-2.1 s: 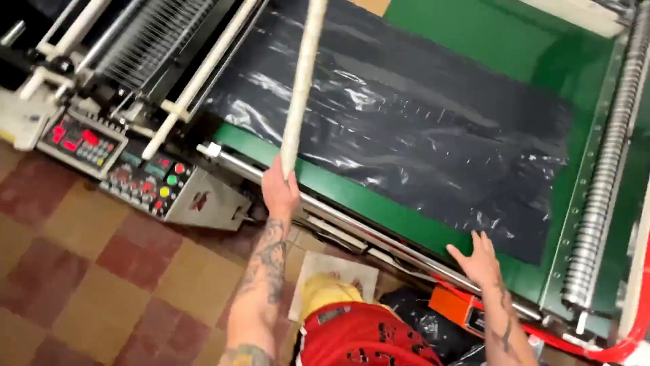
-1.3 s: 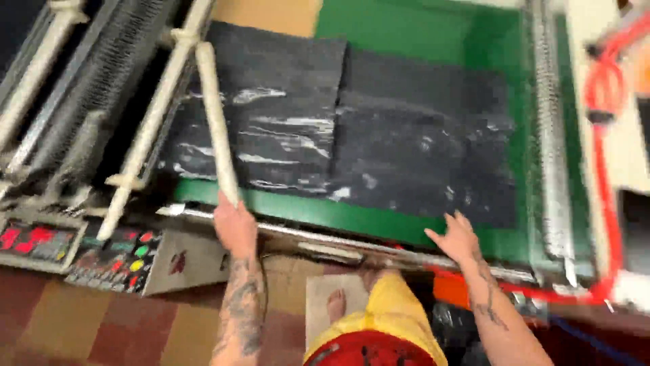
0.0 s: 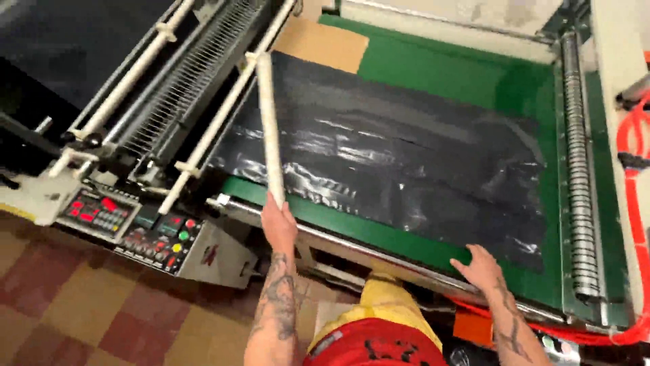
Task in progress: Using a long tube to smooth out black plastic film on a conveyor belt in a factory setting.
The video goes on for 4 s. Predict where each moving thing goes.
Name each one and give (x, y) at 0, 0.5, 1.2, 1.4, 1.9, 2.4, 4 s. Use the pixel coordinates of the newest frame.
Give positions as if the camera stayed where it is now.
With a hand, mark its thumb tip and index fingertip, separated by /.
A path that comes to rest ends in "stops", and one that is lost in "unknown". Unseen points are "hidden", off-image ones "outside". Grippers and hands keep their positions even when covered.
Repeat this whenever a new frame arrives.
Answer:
long white tube: (271, 140) (298, 155) (432, 187) (333, 147) (245, 138) (418, 204) (332, 164)
left hand: (285, 203)/(269, 193) (301, 211)/(288, 198) (390, 250)/(386, 228) (316, 215)/(307, 198) (271, 202)/(253, 193) (408, 252)/(398, 236) (347, 227)/(331, 211)
right hand: (449, 260)/(467, 247) (451, 257)/(465, 245) (459, 268)/(466, 262) (452, 263)/(469, 253) (453, 263)/(467, 258) (464, 261)/(469, 264) (452, 263)/(466, 251)

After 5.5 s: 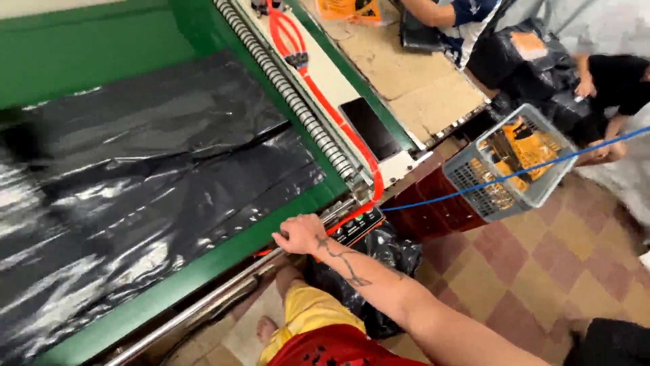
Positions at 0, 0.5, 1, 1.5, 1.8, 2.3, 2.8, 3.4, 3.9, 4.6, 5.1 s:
long white tube: hidden (241, 178) (34, 242) outside outside (235, 168) (50, 234) outside (238, 166) outside outside
right hand: (277, 237)/(294, 237) (277, 235)/(293, 236) (273, 237)/(286, 239) (292, 212)/(287, 212) (287, 223)/(291, 227) (290, 224)/(293, 230) (287, 174)/(292, 170) (287, 218)/(296, 218) (290, 221)/(299, 221) (287, 228)/(293, 208) (285, 230)/(291, 214)

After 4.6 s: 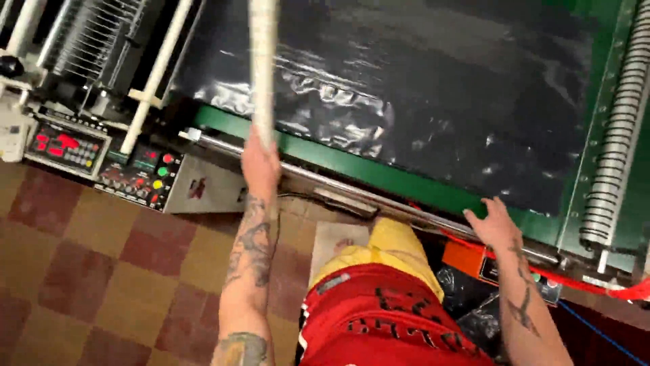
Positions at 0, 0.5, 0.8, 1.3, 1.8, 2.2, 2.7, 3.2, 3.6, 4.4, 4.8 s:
long white tube: (263, 71) (217, 75) (373, 103) (466, 116) (235, 62) (227, 81) (453, 155) (402, 91) (203, 60) (232, 79) (226, 48)
left hand: (272, 143)/(253, 125) (254, 135)/(226, 124) (361, 170)/(348, 142) (404, 184)/(402, 159) (262, 141)/(239, 126) (263, 138)/(238, 128) (430, 201)/(427, 175) (356, 182)/(349, 158) (255, 137)/(229, 126) (260, 136)/(234, 126) (265, 139)/(240, 127)
right hand: (465, 210)/(483, 201) (461, 210)/(476, 204) (460, 208)/(476, 201) (461, 215)/(477, 206) (446, 194)/(473, 179) (461, 211)/(466, 219) (466, 215)/(469, 222) (464, 215)/(467, 221) (469, 213)/(473, 222) (465, 231)/(472, 226) (461, 215)/(469, 232)

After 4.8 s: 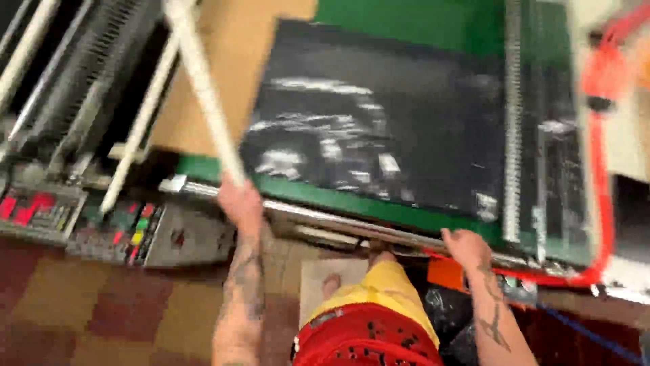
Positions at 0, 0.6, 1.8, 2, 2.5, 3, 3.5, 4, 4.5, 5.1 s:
long white tube: (208, 102) (230, 104) (405, 129) (465, 133) (375, 133) (289, 133) (208, 134) (203, 136) (436, 184) (183, 120)
left hand: (250, 181)/(225, 172) (248, 175)/(227, 164) (389, 193)/(380, 175) (441, 186)/(432, 164) unknown
right hand: (440, 232)/(449, 247) (448, 228)/(459, 244) (434, 229)/(444, 245) (434, 232)/(443, 246) (432, 200)/(446, 191) (387, 208)/(402, 191) (423, 206)/(441, 194) (421, 210)/(435, 198) (423, 214)/(434, 204) (425, 204)/(441, 192)

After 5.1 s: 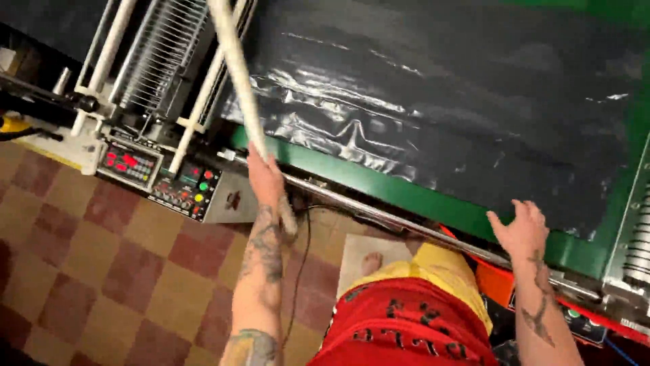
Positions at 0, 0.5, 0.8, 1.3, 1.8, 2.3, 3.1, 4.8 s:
long white tube: (247, 102) (237, 110) (319, 97) (511, 175) (299, 87) (361, 118) (479, 177) (454, 136)
left hand: (270, 154)/(249, 143) (268, 156)/(245, 148) (331, 171)/(316, 154) (438, 225)/(445, 198) (294, 166)/(280, 165) (343, 152)/(327, 139) (429, 218)/(436, 192) (397, 199)/(399, 182)
right hand: (491, 213)/(514, 201) (485, 213)/(506, 205) (484, 210)/(502, 201) (491, 211)/(510, 203) (476, 213)/(502, 198) (473, 211)/(497, 193) (499, 201)/(512, 197) (489, 203)/(496, 205)

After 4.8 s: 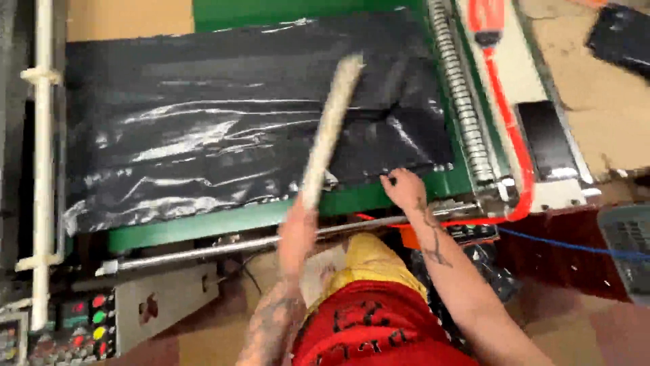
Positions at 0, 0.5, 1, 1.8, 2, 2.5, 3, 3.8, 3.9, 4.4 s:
long white tube: (327, 140) hidden hidden (286, 122) (156, 171) (117, 186) (275, 158) (181, 173) (180, 170) (161, 183)
right hand: (382, 178)/(389, 177) (373, 185)/(385, 170) (372, 183)/(385, 167) (378, 168)/(386, 156) (373, 175)/(385, 156) (367, 172)/(378, 158) (367, 170)/(376, 157) (400, 136)/(409, 137) (410, 138)/(409, 142) (403, 161)/(416, 165)

